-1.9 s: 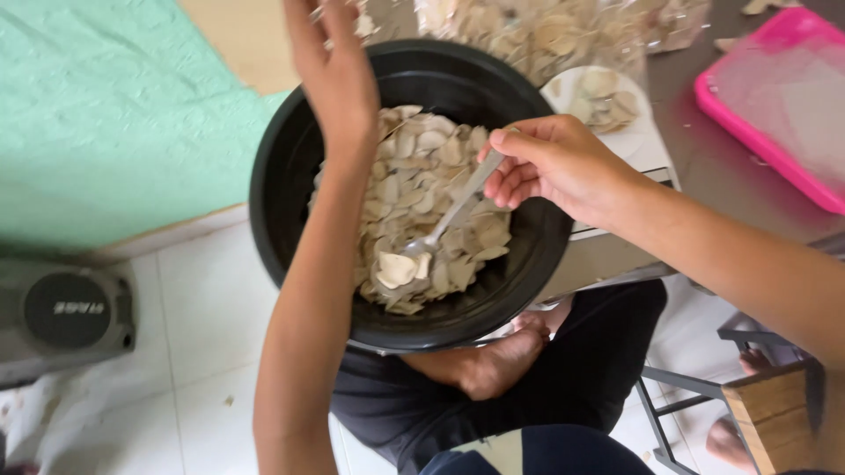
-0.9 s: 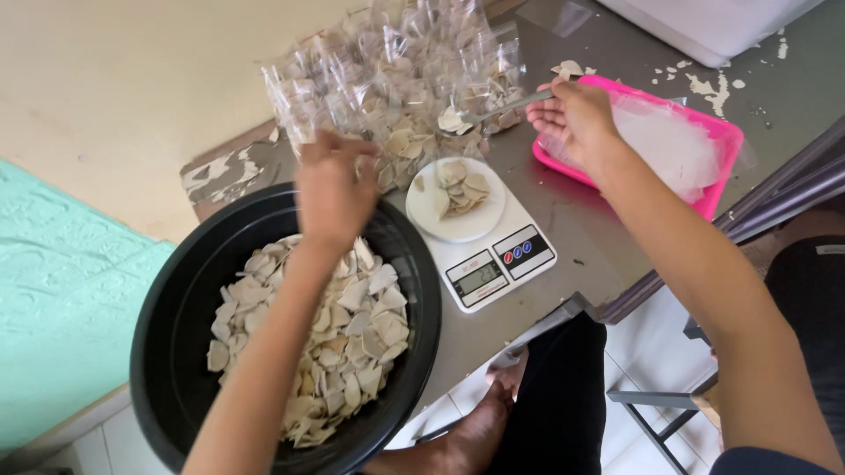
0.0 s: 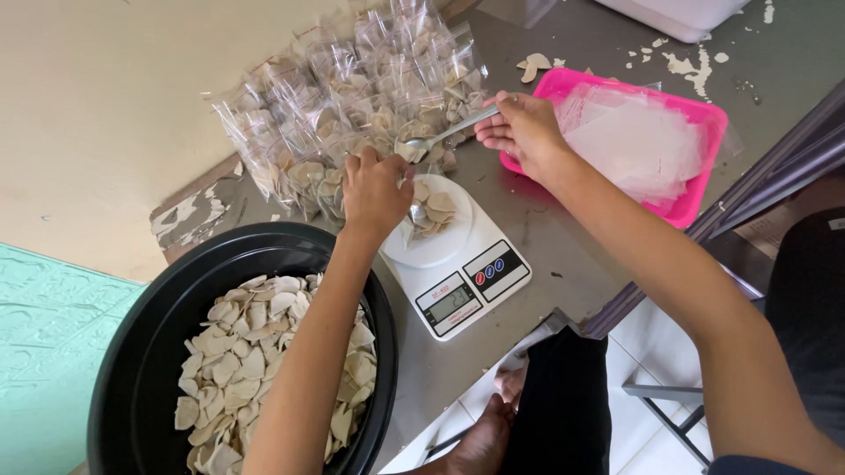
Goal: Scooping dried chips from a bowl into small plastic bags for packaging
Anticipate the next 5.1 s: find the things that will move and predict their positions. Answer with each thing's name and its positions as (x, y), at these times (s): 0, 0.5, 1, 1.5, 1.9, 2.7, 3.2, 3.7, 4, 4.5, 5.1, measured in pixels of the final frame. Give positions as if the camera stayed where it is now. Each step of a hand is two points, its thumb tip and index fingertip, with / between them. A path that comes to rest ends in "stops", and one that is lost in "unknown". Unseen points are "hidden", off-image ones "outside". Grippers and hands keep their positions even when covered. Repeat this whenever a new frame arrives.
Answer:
metal spoon: (453, 129) (461, 137) (457, 114) (346, 316) (316, 350) (343, 354) (308, 365) (316, 379) (302, 369) (304, 344) (311, 315)
small plastic bag of chips: (430, 205) (429, 204) (417, 208) (403, 207) stops
left hand: (409, 183)/(406, 178) (406, 178)/(403, 175) (396, 166)/(387, 146) (178, 224)/(188, 213) (171, 251)/(188, 236) (167, 248)/(172, 248) unknown
right hand: (502, 92)/(486, 102) (498, 95)/(483, 109) (513, 75)/(501, 93) (337, 277)/(334, 281) (396, 198)/(387, 202) (332, 330)/(319, 332) (340, 344)/(318, 345) (321, 368)/(330, 367) (311, 361)/(315, 357) (321, 333)/(318, 327) (331, 301)/(332, 294)

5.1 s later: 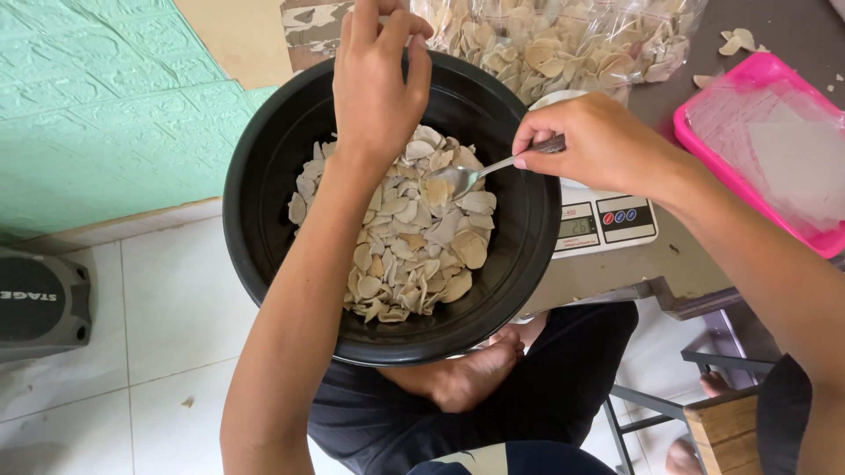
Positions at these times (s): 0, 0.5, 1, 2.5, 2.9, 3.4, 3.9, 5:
metal spoon: (491, 169) (497, 147) (464, 219) (503, 174) (652, 53) (662, 69) (669, 69) (495, 216)
right hand: (521, 164)/(520, 158) (529, 140)/(524, 134) (485, 210)/(483, 206) (527, 174)/(521, 166) (686, 59)/(679, 51) (685, 74)/(676, 67) (708, 71)/(697, 69) (486, 199)/(478, 198)

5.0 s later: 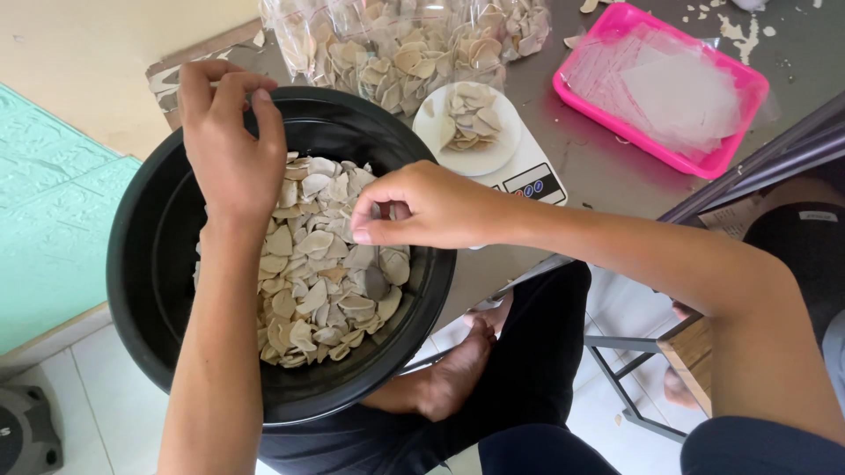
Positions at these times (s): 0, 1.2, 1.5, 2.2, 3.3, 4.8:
metal spoon: (380, 248) (371, 250) (357, 266) (431, 189) (553, 43) (384, 247)
left hand: (254, 93)/(267, 87) (257, 90)/(269, 93) (257, 94)/(269, 96) (248, 91)/(259, 89) (255, 101)/(266, 93) (325, 97)/(331, 90)
right hand: (360, 238)/(358, 235) (349, 210)/(349, 233) (340, 234)/(333, 252) (478, 132)/(460, 149) (596, 10)/(576, 22) (521, 57)/(523, 61)

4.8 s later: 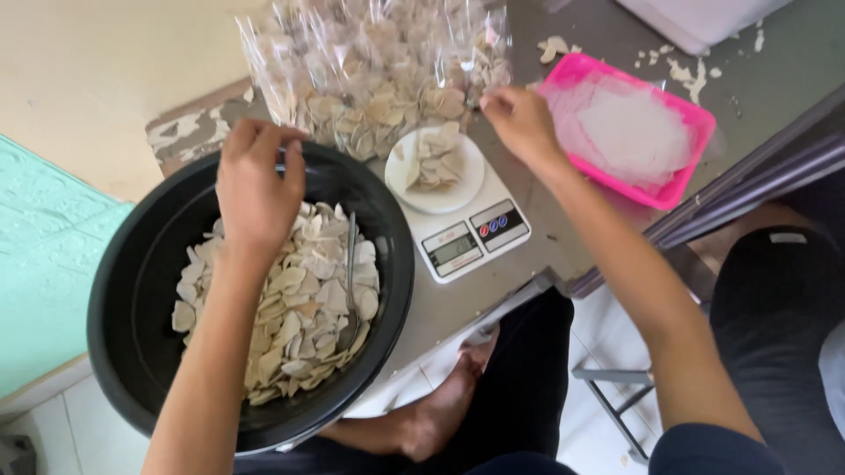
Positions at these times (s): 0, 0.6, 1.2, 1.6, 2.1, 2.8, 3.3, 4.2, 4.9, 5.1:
small plastic bag of chips: (434, 156) (439, 151) (442, 138) (397, 122) (292, 111) (187, 136) (199, 146) (197, 156) (513, 56) (508, 78)
left hand: (291, 147)/(296, 142) (290, 156)/(297, 151) (291, 159)/(299, 153) (352, 180)/(308, 118) (300, 170)/(242, 111) (200, 152)/(188, 150) (211, 148)/(194, 150) (219, 166)/(194, 141) (181, 138)/(179, 115) (181, 136)/(177, 114)
right hand: (476, 105)/(481, 108) (459, 116)/(458, 111) (468, 100)/(464, 94) (428, 73)/(424, 67) (322, 68)/(321, 61) (196, 130)/(205, 120) (225, 124)/(223, 117) (213, 144)/(211, 134) (536, 47)/(534, 40) (524, 64)/(523, 58)

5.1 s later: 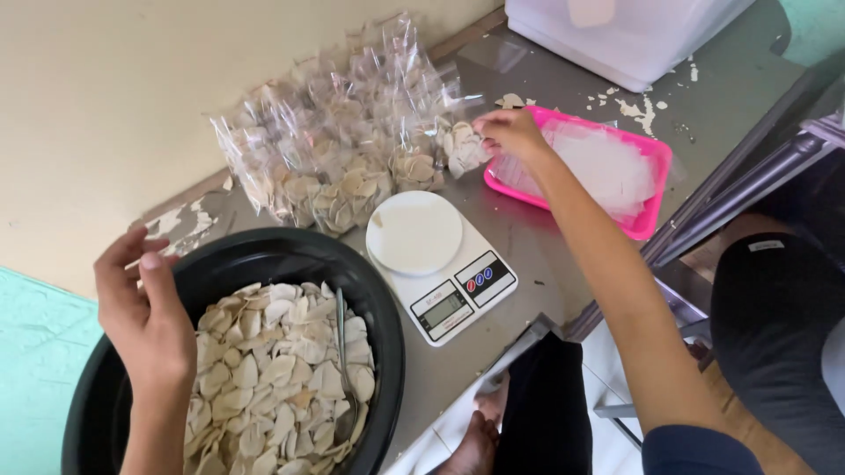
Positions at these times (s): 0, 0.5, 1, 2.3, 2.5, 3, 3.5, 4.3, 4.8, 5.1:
empty clear plastic bag: hidden hidden hidden hidden hidden hidden hidden (578, 115) (186, 271) (174, 288)
left hand: (143, 254)/(142, 230) (161, 251)/(158, 231) (159, 249)/(154, 230) (153, 259)/(154, 238) (159, 258)/(157, 239) (325, 235)/(326, 222) (309, 248)/(312, 237) (257, 241)/(264, 230) (66, 242)/(121, 228) (162, 262)/(183, 275)
right hand: (476, 129)/(475, 122) (464, 127)/(464, 131) (476, 133)/(476, 117) (416, 205)/(403, 202) (415, 204)/(404, 200) (537, 152)/(526, 143) (572, 179)/(575, 182) (579, 120)/(588, 143) (211, 247)/(219, 261) (185, 270)/(184, 279)

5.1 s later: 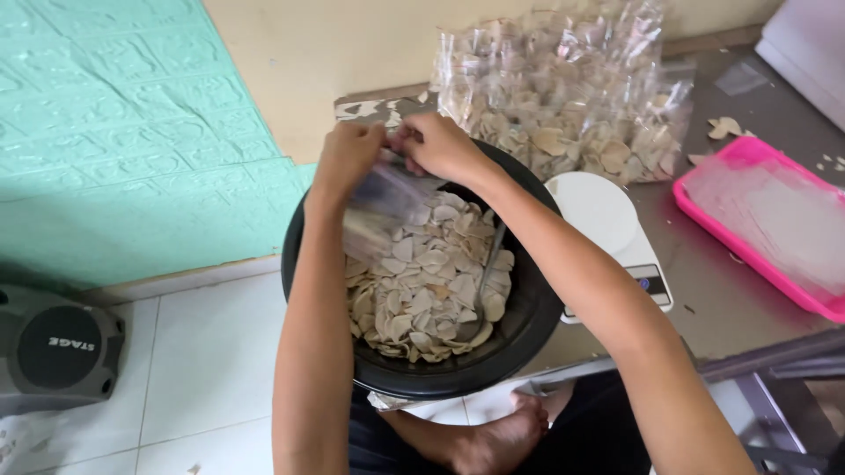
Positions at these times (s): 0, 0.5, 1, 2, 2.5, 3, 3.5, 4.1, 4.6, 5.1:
empty clear plastic bag: (387, 156) (399, 123) (404, 89) (418, 107) (408, 90) (398, 99) (401, 103) (407, 88) (409, 89) (383, 81)
left hand: (389, 131)/(392, 150) (380, 106)/(378, 98) (424, 94)/(426, 114) (403, 87)/(401, 84) (434, 94)/(410, 70) (381, 89)/(385, 93) (395, 86)/(382, 131) (419, 93)/(416, 97) (402, 92)/(381, 130) (368, 90)/(364, 115)
right hand: (406, 144)/(400, 151) (412, 121)/(405, 118) (424, 97)/(429, 105) (426, 95)/(426, 96) (430, 102)/(412, 98) (438, 98)/(419, 90) (392, 132)/(409, 100) (426, 101)/(425, 92) (411, 118)/(417, 89) (402, 144)/(392, 127)

